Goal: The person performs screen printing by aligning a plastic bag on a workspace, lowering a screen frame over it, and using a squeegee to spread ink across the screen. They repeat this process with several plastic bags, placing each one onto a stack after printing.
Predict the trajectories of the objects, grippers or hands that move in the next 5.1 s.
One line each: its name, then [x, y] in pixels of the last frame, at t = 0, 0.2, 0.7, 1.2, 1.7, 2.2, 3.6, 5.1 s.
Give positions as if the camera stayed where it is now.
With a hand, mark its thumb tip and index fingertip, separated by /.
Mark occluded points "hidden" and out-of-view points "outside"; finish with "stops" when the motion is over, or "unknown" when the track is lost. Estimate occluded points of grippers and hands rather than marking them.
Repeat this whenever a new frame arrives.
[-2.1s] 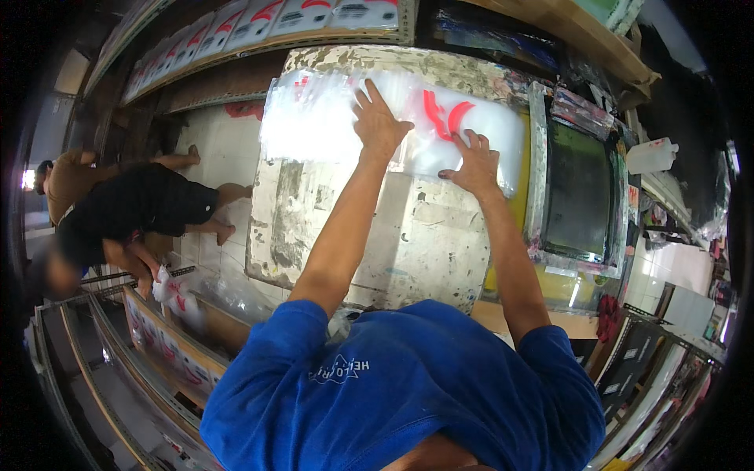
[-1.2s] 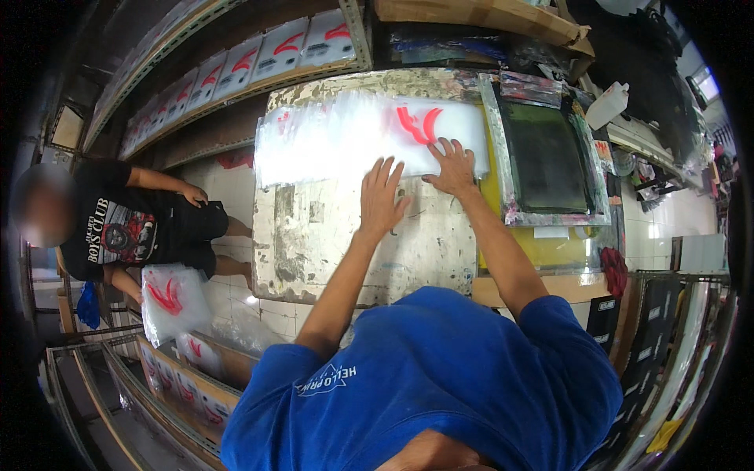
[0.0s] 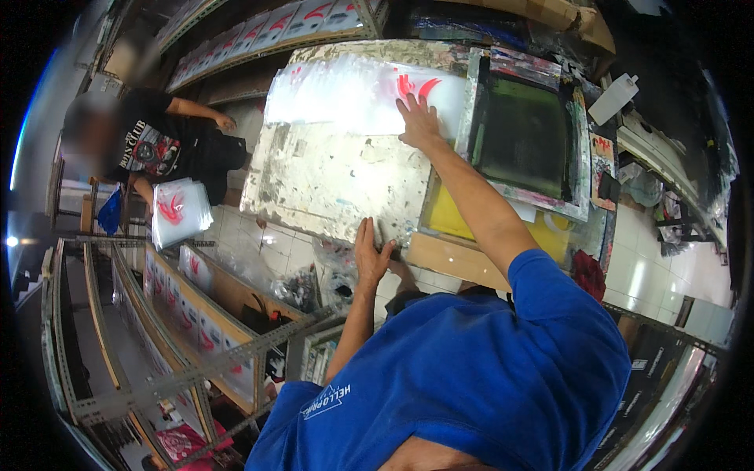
small black wiping pad: [609, 186] [609, 186] [609, 186] [609, 186] [609, 186] [609, 186] [609, 186] [640, 87]
left hand: [394, 242]/[370, 218] [406, 244]/[381, 221] [411, 244]/[380, 220] [391, 160]/[366, 156] [407, 137]/[368, 130] [415, 142]/[379, 121] [379, 133]/[353, 118] [452, 200]/[438, 194]
right hand: [404, 138]/[399, 101] [418, 148]/[404, 115] [410, 167]/[393, 136] [399, 133]/[390, 109] [399, 124]/[397, 97] [408, 82]/[419, 60] [486, 227]/[489, 199] [644, 95]/[644, 82]

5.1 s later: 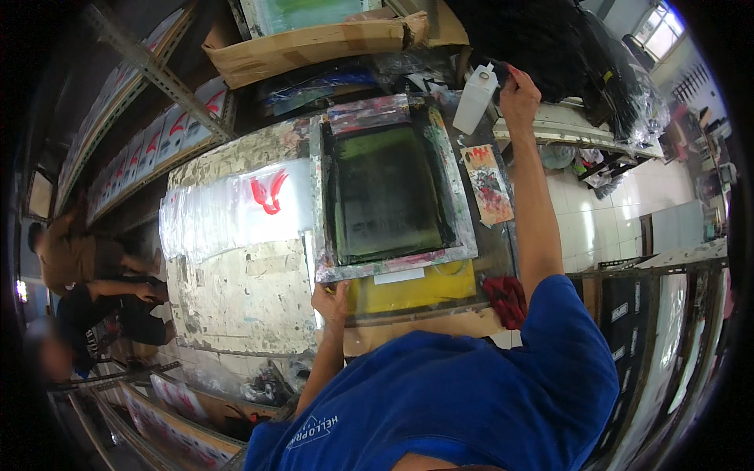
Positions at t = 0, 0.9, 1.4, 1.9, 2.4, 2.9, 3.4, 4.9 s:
white plastic jug: [475, 100] [480, 99] [492, 102] [497, 92] [475, 96] [468, 100] stops
small black wiping pad: [502, 73] [502, 80] [534, 85] [544, 83] [501, 74] [417, 154] [362, 161] [352, 196]
left hand: [345, 278]/[330, 277] [345, 284]/[330, 276] [343, 287]/[329, 279] [343, 288]/[330, 277] [350, 284]/[329, 271] [354, 276]/[326, 264] [361, 273]/[327, 261] [361, 275]/[329, 262]
right hand: [511, 78]/[506, 63] [479, 92]/[501, 74] [506, 84]/[535, 80] [511, 79]/[544, 78] [498, 76]/[501, 71] [417, 157]/[412, 154] [353, 184]/[358, 161] [352, 214]/[349, 191]

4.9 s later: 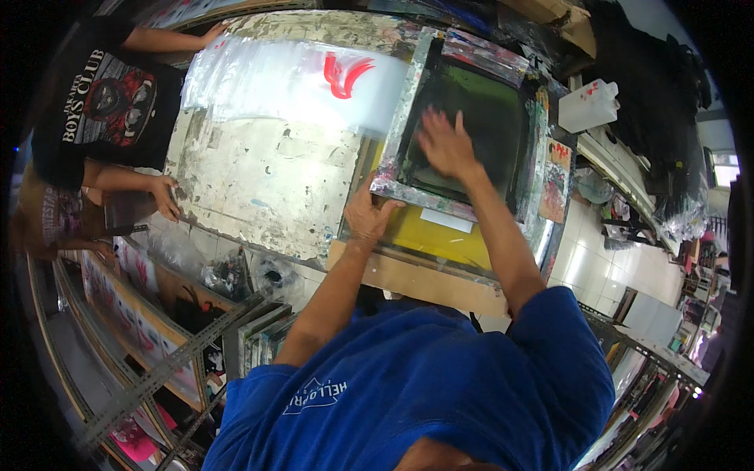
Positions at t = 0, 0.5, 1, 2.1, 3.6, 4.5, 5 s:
small black wiping pad: [432, 120] [506, 122] [504, 128] [477, 182] [477, 184] [445, 117] [477, 98]
right hand: [421, 137]/[426, 114] [478, 118]/[498, 112] [486, 126]/[503, 118] [453, 194]/[468, 173] [460, 188]/[475, 170] [432, 136]/[438, 117] [456, 100]/[474, 91]

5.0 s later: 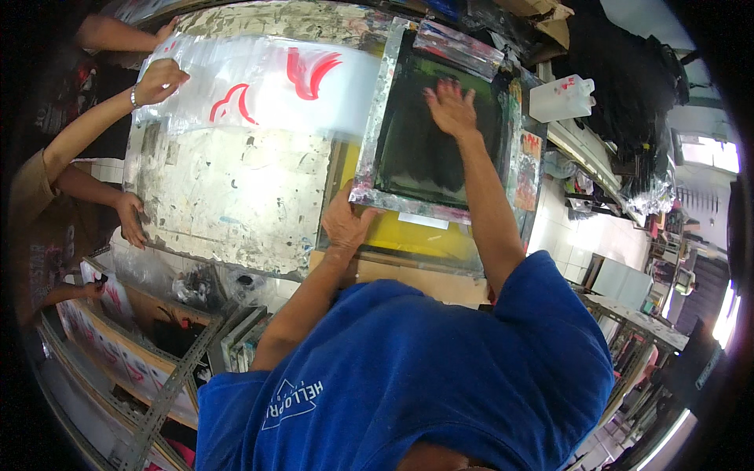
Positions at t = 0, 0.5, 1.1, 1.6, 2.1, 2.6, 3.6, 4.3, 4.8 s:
small black wiping pad: [447, 89] [453, 152] [443, 128] [479, 120] [509, 139] [531, 162] stops
paint-stained squeegee: [458, 49] [458, 49] [458, 49] [458, 49] [458, 49] [458, 49] [449, 48] [454, 99] [452, 44]
left hand: [382, 207]/[353, 180] [378, 200]/[349, 175] [375, 197]/[349, 175] [373, 198]/[347, 176] [360, 193]/[341, 188] [357, 195]/[342, 185] [378, 209]/[341, 177] [369, 204]/[339, 173] [368, 205]/[338, 176]
right hand: [426, 92]/[442, 81] [430, 159]/[446, 143] [430, 132]/[434, 118] [468, 120]/[470, 113] [511, 140]/[513, 132] [529, 182]/[539, 175] [444, 64]/[444, 30] [447, 107]/[447, 73] [433, 45]/[449, 18]

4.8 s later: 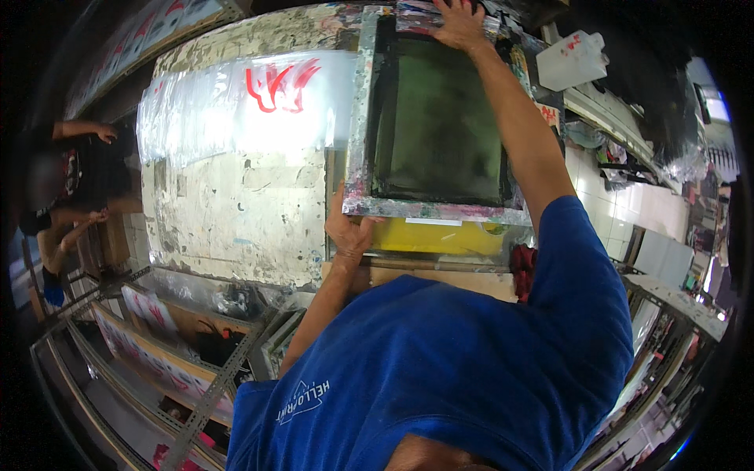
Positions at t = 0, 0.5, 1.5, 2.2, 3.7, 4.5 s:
screen printing frame: [438, 118] [455, 118] [481, 98] [473, 105] [464, 110] [457, 112]
paint-stained squeegee: [442, 21] [457, 18] stops
dark red cloth: [522, 271] [522, 271] [516, 250] [495, 256] hidden [442, 216]
left hand: [378, 208]/[343, 182] [358, 192]/[327, 161] [346, 129]/[329, 116] [345, 132]/[325, 113] [374, 196]/[324, 145] [374, 199]/[325, 150]
right hand: [423, 27]/outside [579, 193]/[588, 187] [514, 266]/[529, 259] [486, 257]/[511, 239] unknown

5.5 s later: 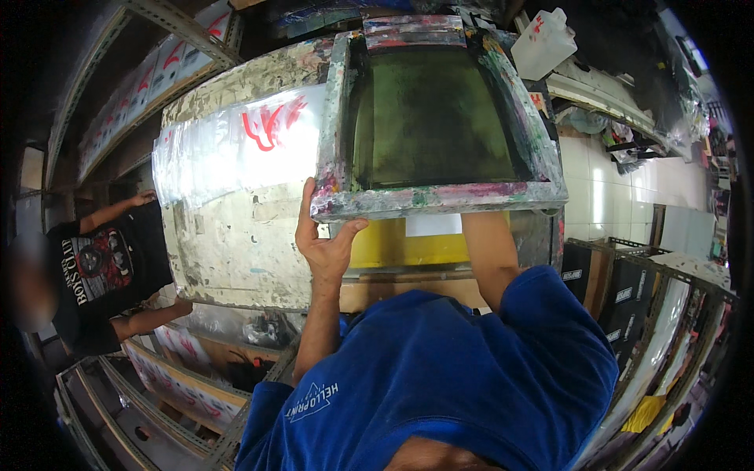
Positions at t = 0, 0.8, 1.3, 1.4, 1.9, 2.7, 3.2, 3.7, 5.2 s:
screen printing frame: [430, 120] [433, 120] [439, 93] [441, 69] [454, 12] [462, 22] [469, 32] [458, 31] [420, 60]
dark red cloth: hidden [551, 252] [541, 278] stops
large white paper sheet: hidden hidden hidden hidden [326, 245] [339, 246] [321, 257] [314, 264] [404, 256]
left hand: [365, 220]/[311, 178] [367, 200]/[316, 166] [370, 206]/[303, 186] [354, 279]/[298, 269] [333, 262]/[326, 277] [313, 226]/[307, 231] [314, 247]/[320, 248] [325, 261]/[320, 261] [370, 147]/[366, 121]
right hand: [483, 110]/[447, 94] [544, 257]/[558, 234] [525, 145]/[567, 123] [542, 129]/[582, 106] [561, 77]/[627, 55] [572, 104]/[633, 83] [571, 112]/[628, 93] [560, 107]/[621, 79] [527, 108]/[573, 54]

